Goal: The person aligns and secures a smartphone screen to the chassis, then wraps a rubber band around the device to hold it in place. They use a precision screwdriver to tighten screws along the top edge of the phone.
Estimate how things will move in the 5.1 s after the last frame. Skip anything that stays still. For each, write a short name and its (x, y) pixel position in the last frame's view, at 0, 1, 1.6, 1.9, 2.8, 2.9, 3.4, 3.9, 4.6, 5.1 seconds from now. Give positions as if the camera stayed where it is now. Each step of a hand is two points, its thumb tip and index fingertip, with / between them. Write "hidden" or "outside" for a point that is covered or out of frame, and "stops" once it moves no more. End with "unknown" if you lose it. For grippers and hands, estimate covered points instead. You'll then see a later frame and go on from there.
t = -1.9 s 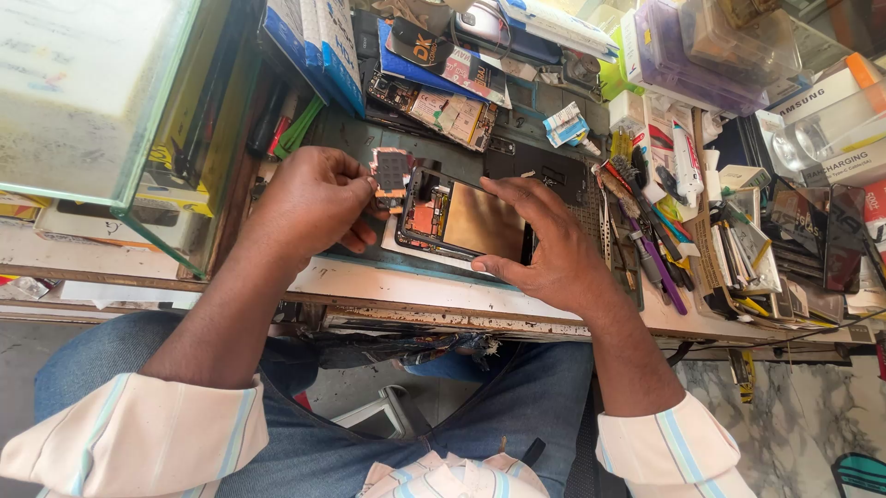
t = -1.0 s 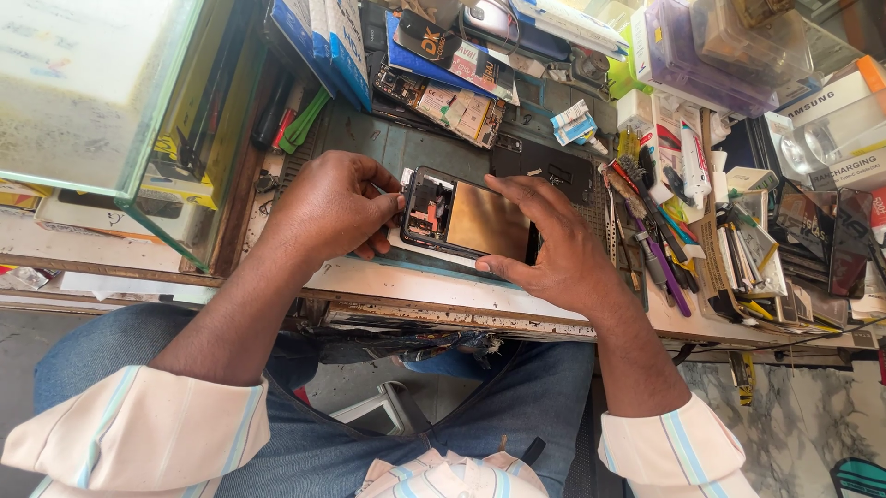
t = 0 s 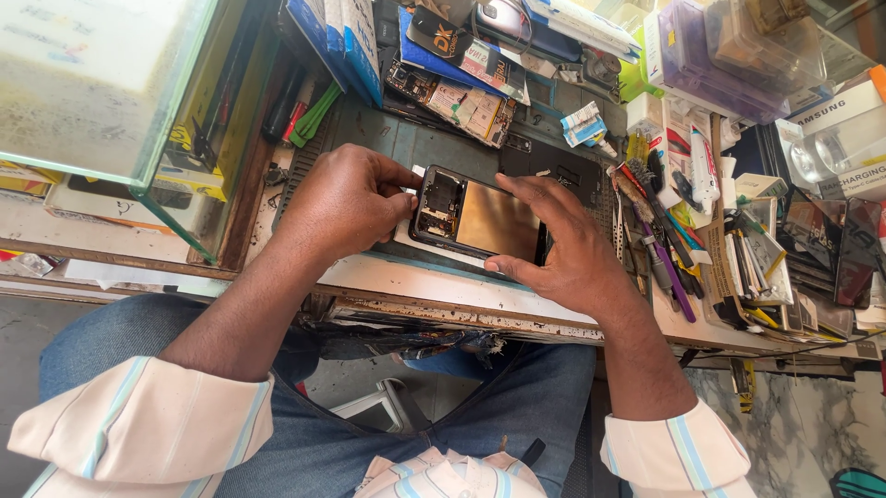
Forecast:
left hand: (408, 203)/(411, 184) (421, 255)/(455, 117) (415, 250)/(461, 117) (416, 252)/(461, 120) (409, 265)/(454, 137) (403, 263)/(447, 139) (401, 244)/(435, 140) (403, 256)/(437, 148) (400, 233)/(432, 149) (405, 219)/(432, 158)
right hand: (486, 272)/(500, 176) (486, 272)/(497, 177) (486, 269)/(499, 176) (476, 266)/(481, 183) (442, 261)/(444, 210) (444, 235)/(442, 207) (436, 238)/(440, 211) (440, 238)/(441, 212) (475, 262)/(467, 184) (462, 269)/(441, 211)

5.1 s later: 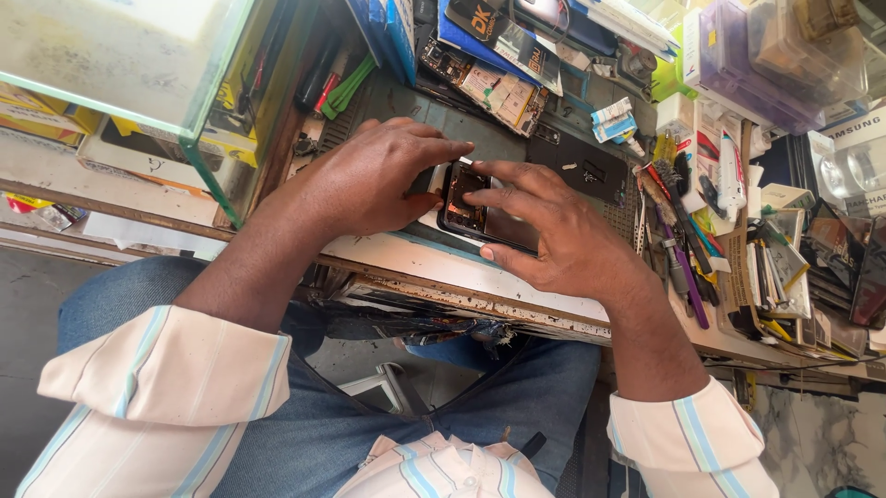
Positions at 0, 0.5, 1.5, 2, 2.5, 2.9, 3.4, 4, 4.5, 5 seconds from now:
left hand: (431, 203)/(465, 144) (417, 183)/(431, 165) (429, 200)/(428, 190) (426, 204)/(430, 182) (426, 204)/(454, 151) (439, 248)/(458, 153) (439, 251)/(452, 157) (434, 243)/(446, 158) (431, 245)/(455, 143) (452, 231)/(420, 175)
right hand: (486, 259)/(470, 198) (473, 248)/(471, 200) (470, 246)/(466, 203) (468, 254)/(465, 208) (468, 261)/(461, 213) (470, 260)/(461, 222) (470, 255)/(465, 214) (502, 261)/(506, 176) (508, 261)/(498, 165) (509, 253)/(516, 153)

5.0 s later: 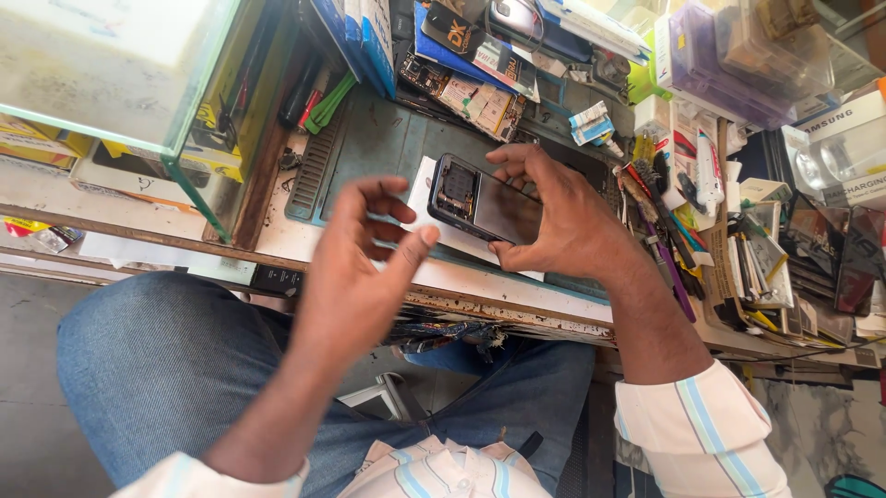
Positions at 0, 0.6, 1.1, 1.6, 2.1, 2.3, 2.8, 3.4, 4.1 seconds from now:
opened smartphone chassis: (491, 206) (497, 260) (506, 276) (502, 279) (500, 276) (499, 277) (497, 277) (498, 278) (504, 282)
small black and copper phone component: (458, 187) (469, 225) (479, 242) (482, 235) (479, 235) (480, 234) (479, 233) (480, 235) (489, 232)
left hand: (436, 233)/(403, 180) (418, 257)/(503, 211) (429, 265)/(514, 231) (472, 259)/(526, 231) (429, 257)/(513, 225) (426, 258)/(511, 224) (425, 258)/(516, 229) (429, 258)/(522, 232) (496, 299)/(525, 236)
right hand: (494, 252)/(495, 155) (490, 309)/(513, 223) (493, 329)/(516, 242) (494, 338)/(512, 244) (501, 338)/(510, 262) (504, 337)/(512, 267) (503, 337)/(512, 269) (498, 341)/(507, 267) (519, 326)/(519, 263)

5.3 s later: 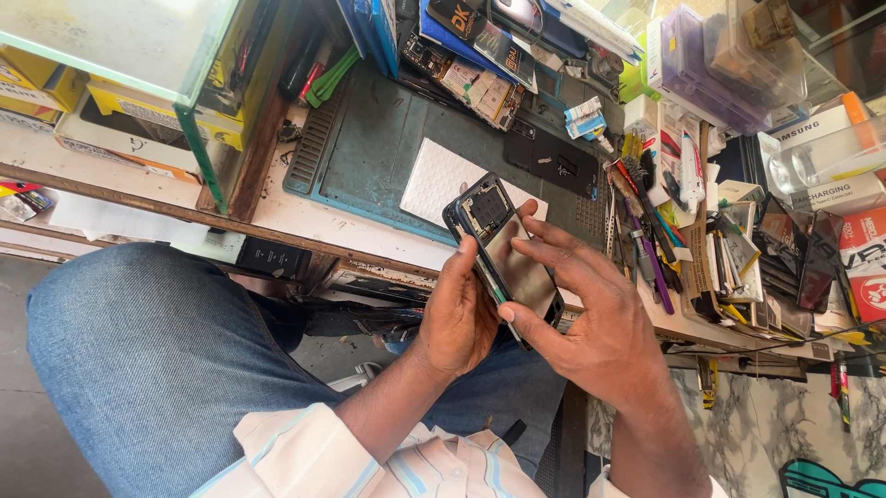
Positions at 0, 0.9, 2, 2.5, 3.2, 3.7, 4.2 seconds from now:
opened smartphone chassis: (504, 256) (506, 257) (505, 258) (509, 281) (520, 299) (512, 297) (507, 290)
small black and copper phone component: (486, 208) (487, 211) (490, 212) (502, 223) (521, 241) (516, 238) (504, 231)
left hand: (461, 235)/(514, 204) (457, 241)/(516, 227) (472, 242)/(510, 235) (490, 250)/(520, 237) (514, 266)/(549, 255) (505, 257)/(543, 250) (500, 247)/(531, 229)
right hand: (505, 313)/(520, 244) (493, 322)/(515, 245) (496, 322)/(515, 243) (539, 226)/(537, 184) (547, 217)/(531, 208) (544, 212)/(528, 206) (573, 204)/(549, 193)

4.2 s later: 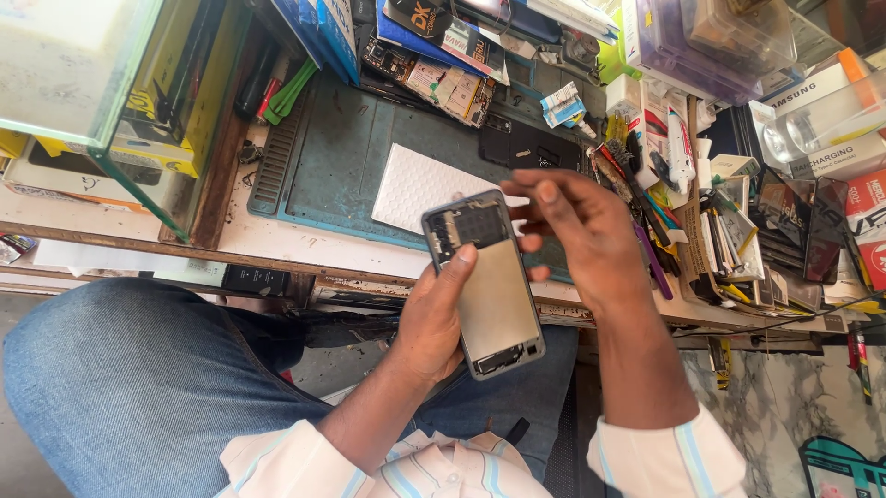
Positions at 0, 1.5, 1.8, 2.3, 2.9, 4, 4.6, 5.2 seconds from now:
opened smartphone chassis: (485, 285) (448, 264) (450, 280) (450, 279) (489, 310) (488, 386) (499, 176) (506, 188)
small black and copper phone component: (476, 225) (407, 206) (411, 213) (417, 227) (479, 273) hidden hidden hidden
left hand: (471, 243)/(506, 220) (416, 218)/(442, 226) (409, 236)/(448, 256) (427, 249)/(451, 245) (494, 299)/(499, 276) (532, 391)/(503, 380) (519, 184)/(513, 160) (509, 181)/(500, 173)
right hand: (546, 191)/(523, 181) (505, 348)/(518, 302) (490, 350)/(505, 320) (500, 344)/(510, 307) (518, 280)/(523, 269) (519, 341)/(513, 333) (547, 185)/(547, 171) (533, 194)/(524, 182)

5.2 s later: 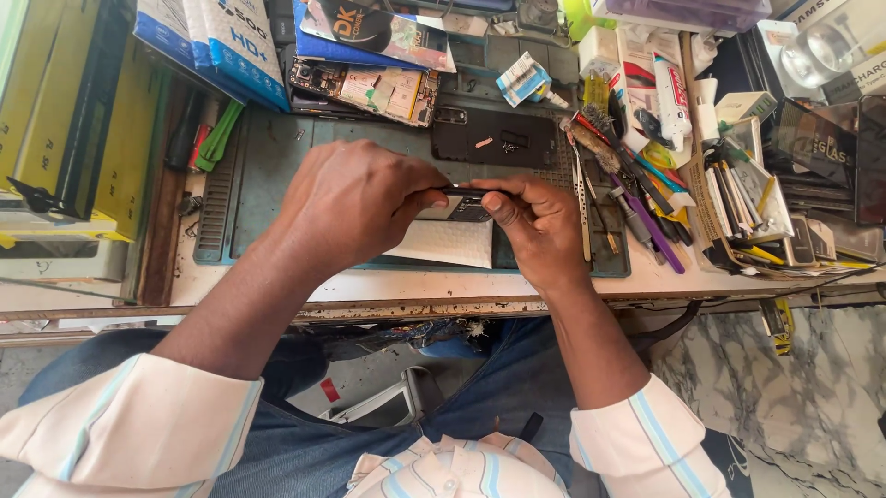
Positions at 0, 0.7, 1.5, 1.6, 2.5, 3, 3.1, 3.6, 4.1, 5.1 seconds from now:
opened smartphone chassis: (450, 202) (434, 208) (415, 208) (418, 210) (374, 222) (373, 253) (379, 249) (405, 238) (399, 230) (402, 224)
left hand: (443, 198)/(436, 189) (417, 200)/(413, 194) (380, 213)/(375, 168) (370, 213)/(376, 188) (362, 214)/(355, 204) (342, 258)/(347, 241) (345, 256)/(348, 250) (325, 226)/(327, 211) (354, 244)/(349, 218) (351, 226)/(355, 206)
right hand: (483, 201)/(475, 187) (445, 212)/(443, 195) (419, 208)/(424, 192) (422, 213)/(427, 192) (379, 222)/(385, 204) (358, 268)/(364, 226) (360, 261)/(364, 230) (398, 250)/(398, 204) (398, 249)/(396, 213) (426, 229)/(408, 212)

